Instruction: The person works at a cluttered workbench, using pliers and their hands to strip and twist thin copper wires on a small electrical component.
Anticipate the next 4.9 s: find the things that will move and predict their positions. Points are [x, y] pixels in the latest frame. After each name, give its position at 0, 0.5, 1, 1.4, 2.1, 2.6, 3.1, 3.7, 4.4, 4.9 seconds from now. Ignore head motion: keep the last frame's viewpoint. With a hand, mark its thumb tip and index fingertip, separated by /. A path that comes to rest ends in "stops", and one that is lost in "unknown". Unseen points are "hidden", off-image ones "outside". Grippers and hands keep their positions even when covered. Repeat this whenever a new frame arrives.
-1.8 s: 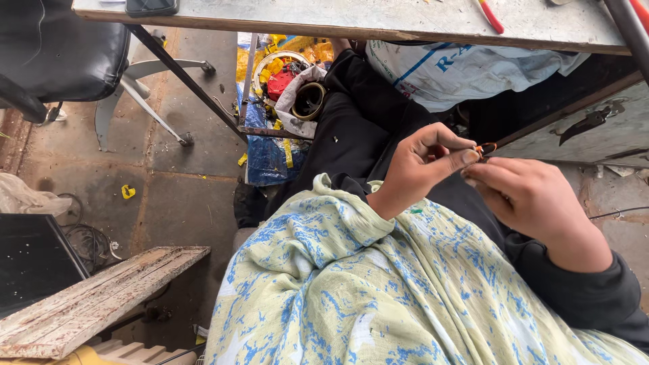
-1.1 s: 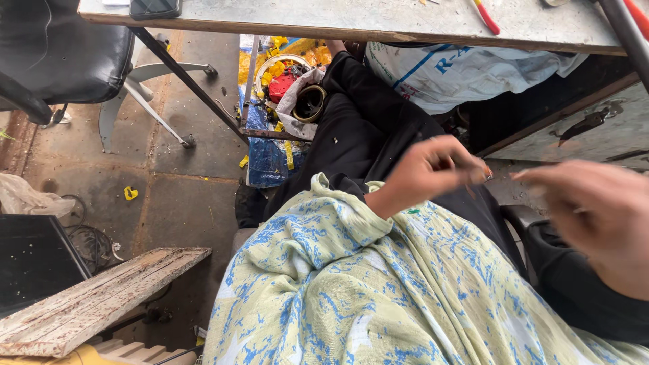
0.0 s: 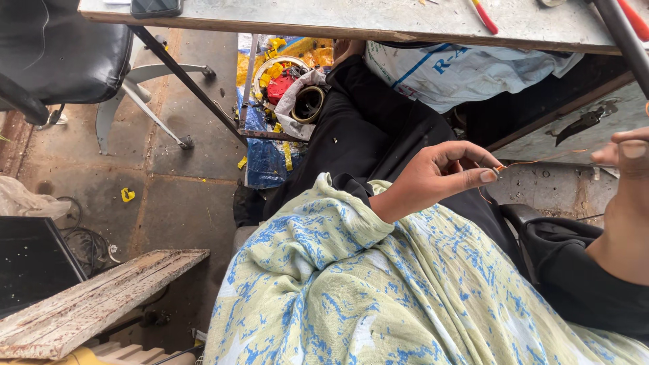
small copper-wound component: [499, 169] [497, 193] [492, 185] [484, 175] [475, 165] [473, 157] [478, 168] [487, 187] [481, 172] [484, 177]
thin copper wire: [553, 157] [527, 148] [519, 149] [524, 125] [503, 147] [495, 144] [492, 166] [533, 148] [524, 144] [512, 150]
left hand: [488, 180]/[494, 173] [488, 197]/[493, 194] [480, 185]/[491, 188] [475, 179]/[484, 173] [473, 167]/[476, 156] [468, 163]/[471, 152] [474, 172]/[480, 163] [479, 190]/[483, 181] [476, 179]/[477, 169] [474, 182]/[479, 175]
right hand: [636, 142]/[616, 148] [575, 148]/[564, 162] [567, 141]/[557, 150] [506, 178]/[501, 149] [480, 192]/[484, 179] [471, 185]/[475, 172] [484, 207]/[481, 195] [517, 187]/[520, 176] [502, 196]/[510, 158] [499, 173]/[502, 166]

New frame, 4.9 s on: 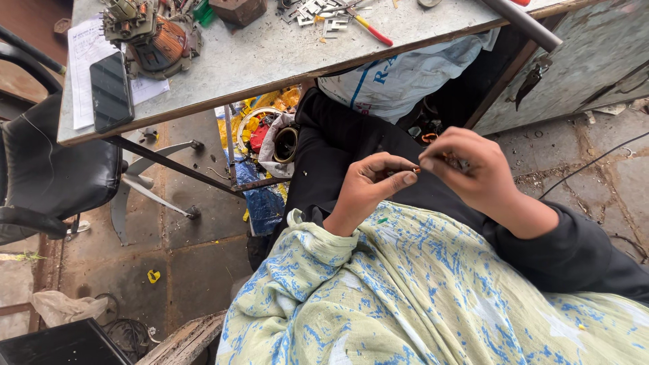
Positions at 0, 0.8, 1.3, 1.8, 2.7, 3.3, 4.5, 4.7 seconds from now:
small copper-wound component: [417, 170] [414, 165] [412, 166] [403, 160] [410, 165] [411, 169] [407, 165] [415, 173]
thin copper wire: [430, 140] [427, 136] [425, 136] [414, 150] [416, 149] [422, 147] [432, 159] [438, 155]
left hand: [409, 177]/[413, 169] [410, 174]/[413, 162] [408, 173]/[409, 163] [399, 165]/[401, 156] [406, 171]/[405, 165] [408, 175]/[407, 167] [403, 172]/[405, 162] [411, 180]/[410, 170]
right hand: [426, 163]/[427, 157] [422, 160]/[425, 153] [421, 160]/[424, 152] [417, 175]/[418, 168] [420, 169]/[417, 162] [427, 169]/[421, 164] [437, 165]/[432, 167] [450, 154]/[445, 148]

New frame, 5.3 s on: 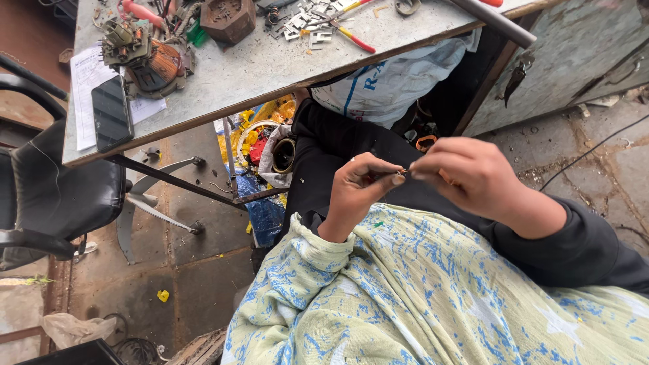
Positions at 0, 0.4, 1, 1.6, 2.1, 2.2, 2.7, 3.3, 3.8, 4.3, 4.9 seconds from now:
small copper-wound component: [403, 172] [397, 166] [399, 171] [398, 176] [388, 180] [393, 186] [390, 176] [367, 158] [366, 159] [330, 144] [330, 156]
thin copper wire: [426, 145] [408, 161] [410, 162] [418, 138] [412, 145] [407, 158] [414, 152] [401, 135] [376, 158] [338, 118] [338, 123]
left hand: [400, 180]/[399, 171] [393, 173]/[392, 166] [395, 177]/[395, 167] [392, 183]/[392, 174] [384, 186]/[383, 177] [388, 192]/[386, 182] [386, 184]/[384, 174] [368, 163]/[368, 153] [363, 163]/[366, 154] [328, 148]/[330, 139] [338, 164]/[331, 146]
right hand: [422, 178]/[418, 168] [416, 193]/[409, 183] [423, 195]/[419, 186] [422, 170]/[421, 158] [420, 173]/[420, 165] [420, 148]/[418, 137] [438, 138]/[431, 141] [431, 124]/[427, 122] [391, 159]/[384, 158] [379, 12]/outside [393, 95]/[380, 61]

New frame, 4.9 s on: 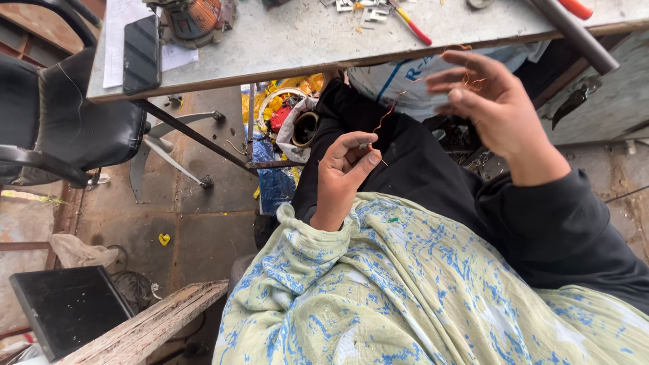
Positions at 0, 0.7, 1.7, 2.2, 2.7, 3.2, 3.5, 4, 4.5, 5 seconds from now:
small copper-wound component: [370, 147] [388, 159] [400, 179] [390, 168] [419, 188] [402, 179] [403, 181] [395, 174] [399, 171] [403, 186]
thin copper wire: [386, 114] [407, 123] [429, 158] [428, 171] [447, 162] [426, 166] [422, 166] [415, 169] [420, 158] [424, 160]
left hand: [377, 156]/[374, 137] [393, 169]/[392, 153] [388, 174]/[393, 175] [378, 159]/[386, 164] [412, 195]/[410, 186] [397, 187]/[397, 173] [394, 184]/[397, 175] [392, 181]/[395, 167] [398, 179]/[395, 169] [396, 188]/[401, 178]
right hand: [454, 95]/[447, 55] [432, 133]/[416, 140] [471, 115]/[464, 135] [481, 148]/[470, 164] [497, 105]/[486, 128] [422, 186]/[427, 172] [420, 178]/[422, 170] [427, 169]/[415, 144] [427, 179]/[428, 172] [436, 172]/[438, 166]

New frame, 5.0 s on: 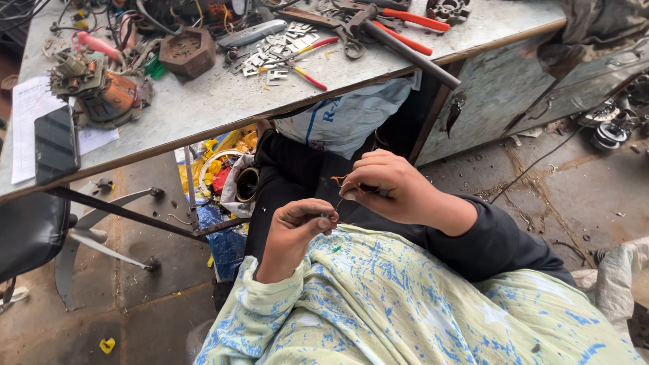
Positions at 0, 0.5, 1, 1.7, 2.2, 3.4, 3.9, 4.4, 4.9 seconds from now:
small copper-wound component: [331, 216] [301, 200] [316, 221] [284, 213] [267, 222] [289, 214] [326, 224] [299, 205] [329, 207]
thin copper wire: [340, 190] [318, 209] [335, 186] [299, 226] [301, 207] [326, 224] [320, 200] [338, 212] [339, 204]
left hand: [325, 220]/[327, 210] [300, 204]/[295, 196] [309, 224]/[310, 213] [286, 218]/[278, 210] [258, 229]/[262, 220] [280, 216]/[284, 211] [330, 233]/[328, 224] [289, 203]/[291, 197] [321, 216]/[324, 207]
right hand: [349, 198]/[348, 193] [338, 225]/[337, 215] [347, 191]/[349, 180] [320, 246]/[317, 239] [326, 210]/[329, 207] [331, 238]/[330, 235] [329, 213]/[326, 209] [325, 231]/[320, 230] [334, 230]/[329, 203]

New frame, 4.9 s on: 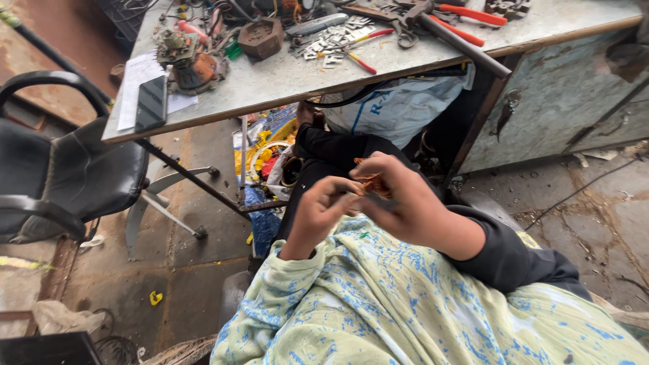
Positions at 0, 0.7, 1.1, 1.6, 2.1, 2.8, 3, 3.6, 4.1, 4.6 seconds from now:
small copper-wound component: [360, 189] [334, 185] [335, 183] [338, 190] [330, 183] [336, 187] [330, 185] [342, 193] [336, 189] [335, 194]
thin copper wire: [370, 182] [349, 172] [340, 175] [332, 193] [328, 195] [324, 193] [338, 187] [331, 198] [333, 203] [329, 206]
left hand: [352, 195]/[356, 189] [338, 190]/[329, 184] [336, 188]/[329, 185] [349, 193]/[343, 185] [322, 182]/[327, 176] [336, 192]/[333, 182] [323, 190]/[324, 179] [347, 206]/[337, 188] [332, 189]/[336, 182] [330, 195]/[332, 187]
right hand: [362, 202]/[360, 175] [353, 200]/[342, 181] [351, 193]/[349, 176] [349, 197]/[339, 181] [345, 193]/[339, 179] [347, 198]/[335, 178] [351, 190]/[351, 182] [351, 200]/[352, 187] [345, 202]/[346, 190] [347, 206]/[343, 193]

